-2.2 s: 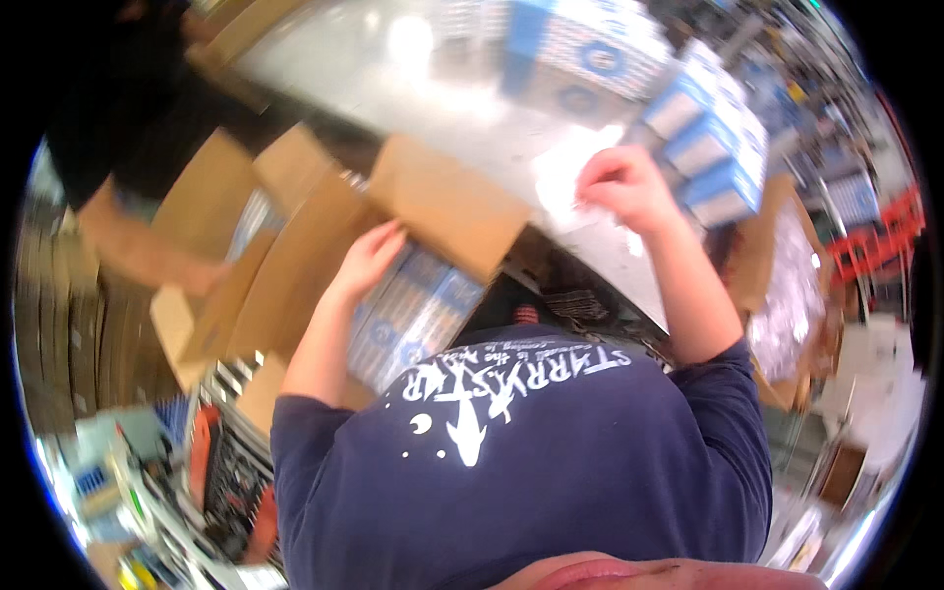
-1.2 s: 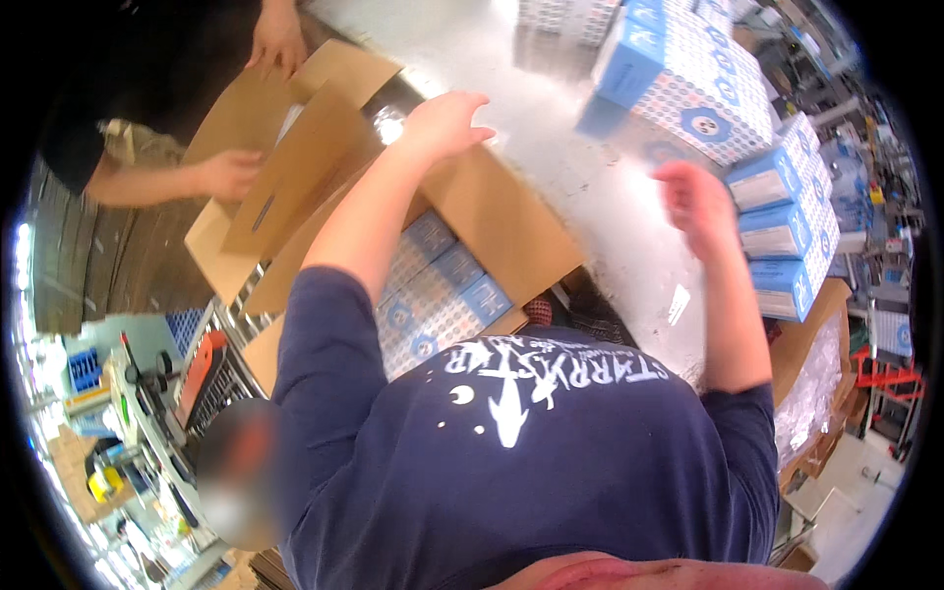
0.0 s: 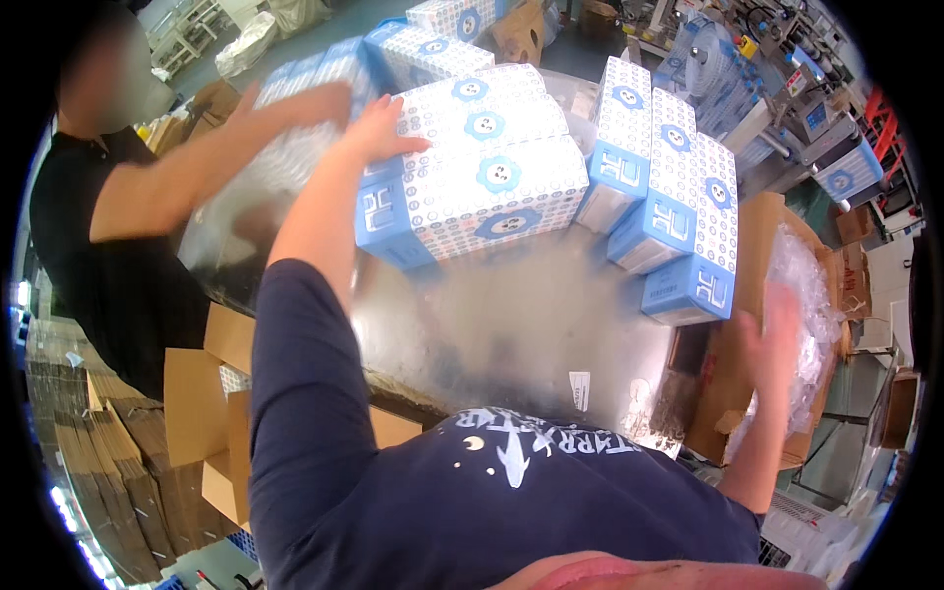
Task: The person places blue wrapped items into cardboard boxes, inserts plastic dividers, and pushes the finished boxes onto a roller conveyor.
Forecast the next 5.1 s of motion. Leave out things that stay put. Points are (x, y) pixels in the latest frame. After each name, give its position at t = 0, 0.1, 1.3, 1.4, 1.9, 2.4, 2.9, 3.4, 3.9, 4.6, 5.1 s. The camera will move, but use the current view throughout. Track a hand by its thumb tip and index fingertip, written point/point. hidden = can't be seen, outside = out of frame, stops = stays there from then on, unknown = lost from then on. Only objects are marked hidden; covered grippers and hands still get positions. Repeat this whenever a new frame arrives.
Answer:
brown cardboard box: (386, 431) (386, 431) (386, 431) (386, 431) (386, 431) (381, 465) (373, 472) (377, 457) (351, 464) (304, 539) (290, 574)
bunch of three blue and white packs: (472, 162) (472, 165) (319, 511) outside (351, 533) (354, 543) (354, 543) (354, 543) hidden hidden hidden
left hand: (422, 147)/(403, 98) (428, 152)/(400, 100) (201, 542)/(169, 470) outside/(160, 543) (389, 546)/(346, 507) (340, 574)/(315, 575) (417, 574)/(395, 541) (370, 521)/(335, 520) (293, 517)/(293, 504) (282, 568)/(269, 568) (275, 588)/(270, 588)
right hand: (749, 320)/(766, 284) (578, 329)/(593, 272) (431, 410)/(403, 373) (431, 525)/(391, 502) (353, 483)/(305, 471) (367, 443)/(353, 422) (381, 478)/(344, 469) (342, 450)/(343, 435) (340, 463)/(328, 424) (281, 523)/(267, 498) (271, 553)/(256, 531)

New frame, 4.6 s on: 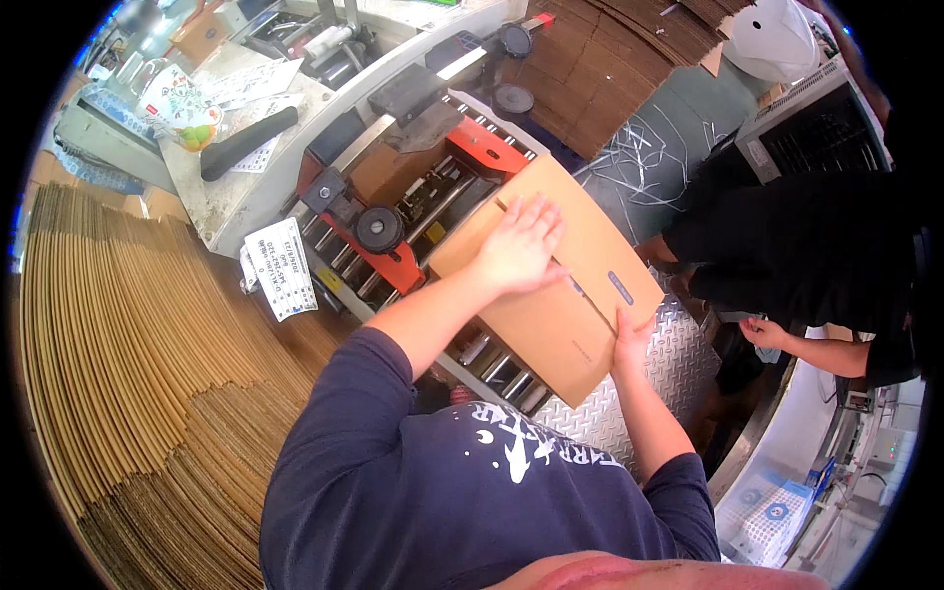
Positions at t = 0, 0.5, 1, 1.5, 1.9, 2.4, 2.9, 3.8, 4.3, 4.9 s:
brown cardboard box: (549, 280) (494, 208) (451, 209) (491, 419) (491, 419) hidden hidden hidden hidden hidden
brown cardboard box: hidden hidden (64, 434) (77, 467) (78, 468) outside (657, 561) (704, 541) (672, 521) (646, 546)
left hand: (563, 266)/(559, 221) (495, 177)/(486, 153) (435, 264)/(416, 226) unknown
right hand: (620, 310)/(649, 303) (568, 230)/(606, 225) (546, 451)/(547, 447) (617, 477)/(615, 469) (627, 501)/(626, 493) (700, 551)/(701, 528) outside/(677, 560) (710, 519)/(719, 488) (691, 522)/(714, 494) (728, 523)/(718, 489)

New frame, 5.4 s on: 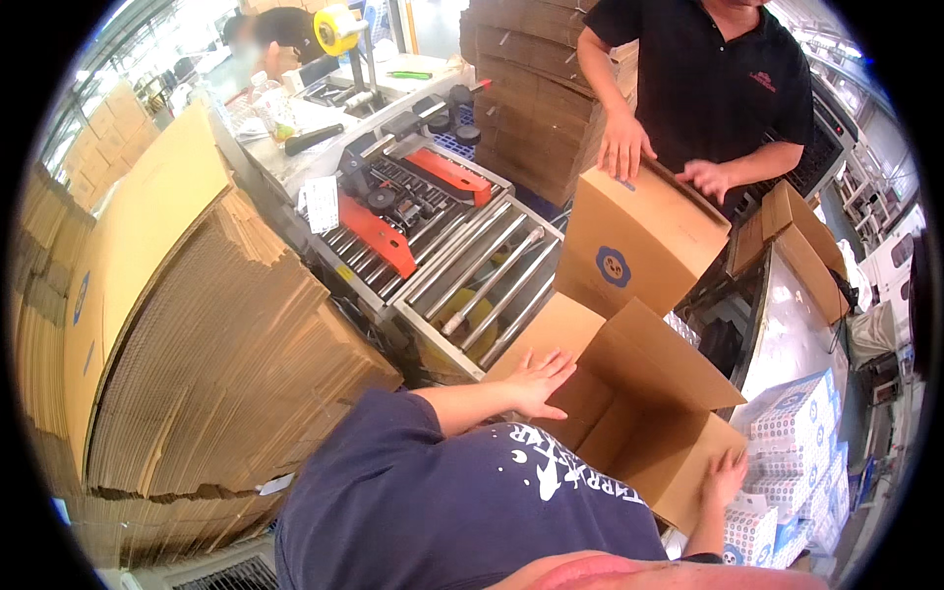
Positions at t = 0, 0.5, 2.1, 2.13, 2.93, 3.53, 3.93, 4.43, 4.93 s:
bunch of three blue and white packs: hidden hidden (703, 573) (703, 573) (845, 402) (609, 403) (614, 409) (616, 438) (603, 435)
left hand: (555, 411)/(570, 363) (549, 378)/(545, 329) (719, 531)/(741, 523) (726, 522)/(743, 511) (798, 217)/(816, 244) (600, 388)/(631, 380) (585, 402)/(629, 396) (573, 438)/(623, 435) (566, 428)/(614, 422)
right hand: (706, 464)/(730, 448) (659, 475)/(683, 451) outside outside (811, 477)/(811, 442) outside outside outside outside

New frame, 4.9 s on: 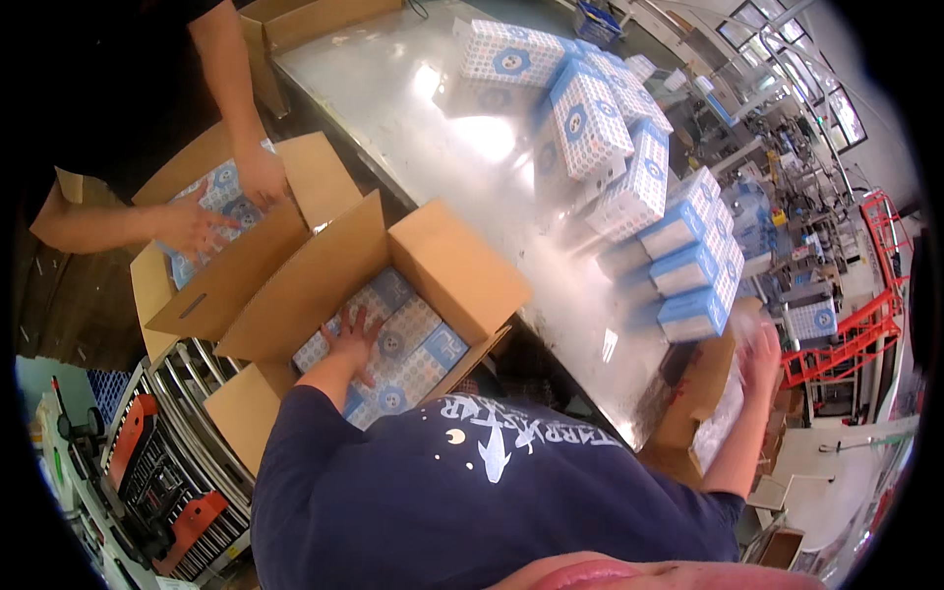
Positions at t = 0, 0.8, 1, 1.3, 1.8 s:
clear plastic divider: (749, 327) (396, 316) (375, 356) (375, 356) hidden
single blue and white pack: (634, 184) (634, 184) (634, 184) (639, 183) (634, 207)
left hand: (371, 384)/(377, 322) (330, 331)/(345, 305) (334, 399)/(326, 359) (408, 321)/(402, 271) (517, 279)/(524, 246)
right hand: (749, 329)/(747, 317) (369, 308)/(352, 289) (446, 263)/(433, 241) (591, 133)/(606, 111) (638, 178)/(652, 161)

